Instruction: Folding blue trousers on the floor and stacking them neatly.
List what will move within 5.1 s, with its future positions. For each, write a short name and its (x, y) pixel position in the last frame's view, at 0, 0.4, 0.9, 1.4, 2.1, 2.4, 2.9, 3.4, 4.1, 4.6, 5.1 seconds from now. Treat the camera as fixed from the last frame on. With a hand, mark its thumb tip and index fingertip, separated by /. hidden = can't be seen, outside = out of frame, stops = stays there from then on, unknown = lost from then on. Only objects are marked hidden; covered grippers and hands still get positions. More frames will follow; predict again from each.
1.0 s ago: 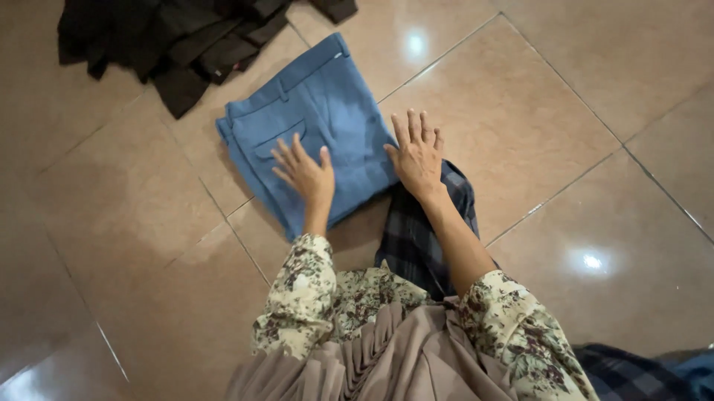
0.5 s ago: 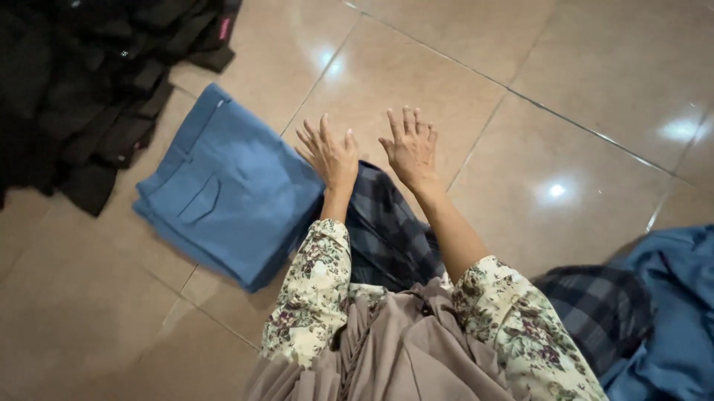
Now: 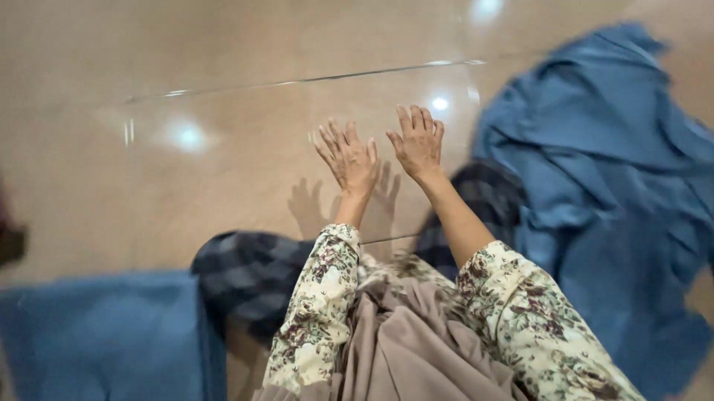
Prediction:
blue trousers: (597, 139) (597, 139) (589, 190) (590, 182) (475, 164) (461, 163) (495, 162) (487, 177) (428, 145) (401, 150) (336, 132)
left hand: (373, 144)/(350, 123) (522, 163)/(521, 133) (561, 214)/(569, 188) (539, 116)/(503, 94) (311, 166)/(288, 155) (343, 140)/(334, 126) (320, 119)/(319, 120) (315, 164)/(304, 176) (263, 107)/(280, 108) (213, 120)/(231, 116) (117, 108)/(143, 96)
right hand: (388, 133)/(399, 108) (564, 157)/(590, 142) (656, 173)/(669, 184) (522, 127)/(529, 111) (468, 104)/(464, 95) (458, 113)/(454, 92) (423, 144)/(410, 143) (367, 192)/(367, 191) (448, 179)/(450, 176) (405, 194)/(420, 184) (416, 114)/(424, 109)

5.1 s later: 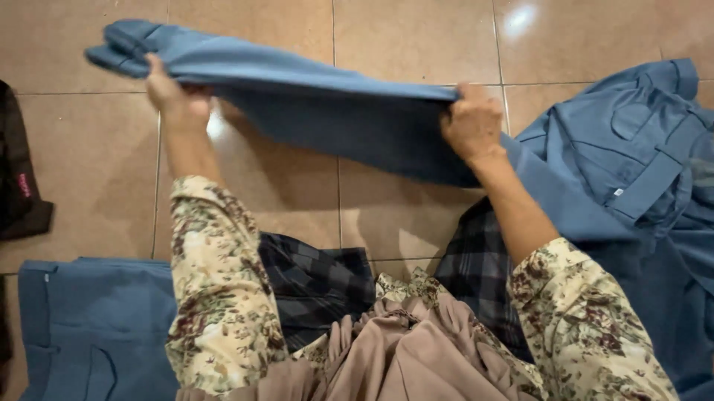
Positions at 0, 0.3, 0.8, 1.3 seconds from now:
blue trousers: (363, 120) (353, 164) (342, 170) (345, 179)
left hand: (150, 61)/(177, 54) (119, 173)/(131, 160) (266, 178)/(227, 159) (255, 182)/(268, 163)
right hand: (446, 113)/(455, 110) (398, 178)/(404, 176) (392, 165)/(399, 166) (412, 177)/(416, 169)

